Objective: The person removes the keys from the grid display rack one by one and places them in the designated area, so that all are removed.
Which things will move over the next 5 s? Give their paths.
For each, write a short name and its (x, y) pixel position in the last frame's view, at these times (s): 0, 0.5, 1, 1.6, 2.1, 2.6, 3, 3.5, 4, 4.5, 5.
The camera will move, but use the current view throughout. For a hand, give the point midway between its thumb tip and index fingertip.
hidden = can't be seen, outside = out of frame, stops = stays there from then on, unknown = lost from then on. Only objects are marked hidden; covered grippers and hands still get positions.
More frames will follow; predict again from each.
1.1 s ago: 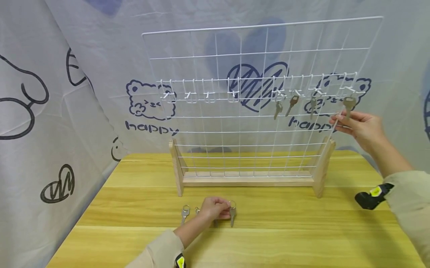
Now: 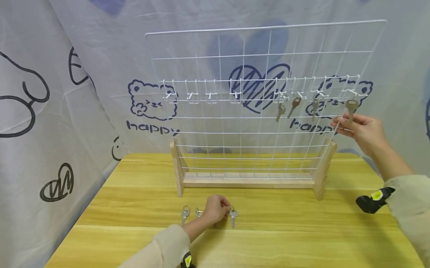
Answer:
left hand: (227, 205) (227, 202) (218, 186) (201, 149) (165, 118) (169, 114) (171, 116) stops
right hand: (330, 119) (330, 120) (330, 119) (331, 119) (331, 119) (330, 118) (330, 118) (328, 117) (333, 125) (319, 133) (292, 114)

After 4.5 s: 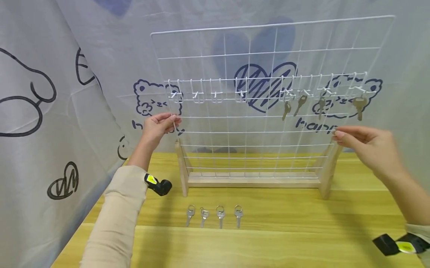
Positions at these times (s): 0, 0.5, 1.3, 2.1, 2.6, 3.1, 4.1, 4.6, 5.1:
silver key with ring: (287, 109) (287, 109) (286, 108) (288, 111) (290, 112) (291, 111) (281, 142) (274, 165) (272, 178)
right hand: (326, 133) (299, 113) (282, 102) (287, 104) (288, 103) (291, 103) (279, 134) (274, 157) (272, 170)

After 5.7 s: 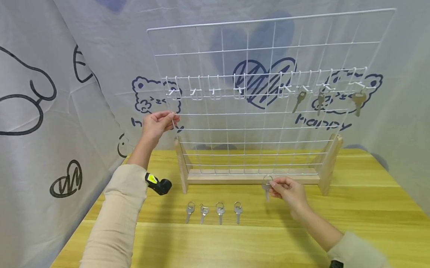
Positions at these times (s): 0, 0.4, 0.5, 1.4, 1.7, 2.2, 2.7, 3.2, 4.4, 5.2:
silver key with ring: (267, 188) (262, 202) (261, 204) (256, 214) stops
right hand: (266, 180) (262, 193) (262, 196) (257, 205) (256, 206) (257, 205) (258, 203) (261, 198) (289, 119) (296, 97)

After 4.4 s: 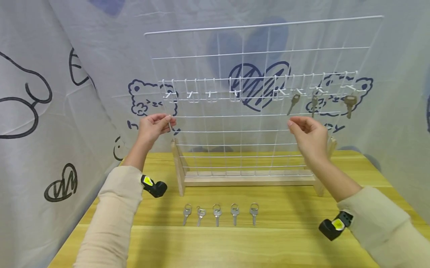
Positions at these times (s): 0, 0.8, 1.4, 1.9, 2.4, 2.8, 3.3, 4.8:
silver key with ring: (294, 102) (293, 102) (289, 104) (287, 103) (289, 102) (291, 103) (295, 105) (282, 161)
right hand: (284, 121) (291, 99) (289, 101) (287, 98) (287, 98) (290, 98) (293, 98) (280, 153)

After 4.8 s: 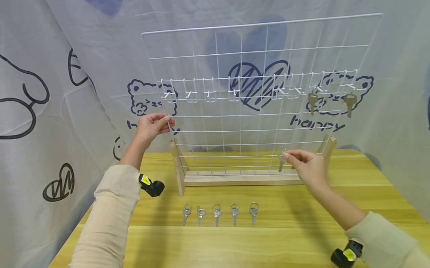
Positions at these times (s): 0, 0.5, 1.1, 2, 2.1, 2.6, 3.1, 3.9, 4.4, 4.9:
silver key with ring: (282, 161) (273, 186) (269, 208) (270, 214) stops
right hand: (280, 153) (271, 178) (266, 198) (267, 205) (267, 205) (270, 199) (287, 151) (317, 104) (310, 94) (308, 96)

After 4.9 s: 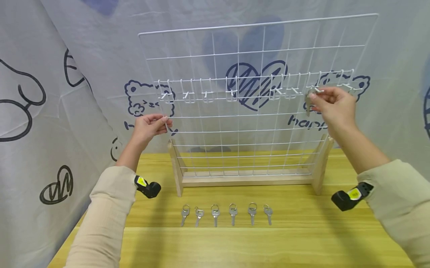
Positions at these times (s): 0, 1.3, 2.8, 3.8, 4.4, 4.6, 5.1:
silver key with ring: (309, 101) (318, 105) (327, 103) (282, 211) (282, 215) stops
right hand: (305, 96) (314, 97) (323, 94) (277, 201) (276, 206) stops

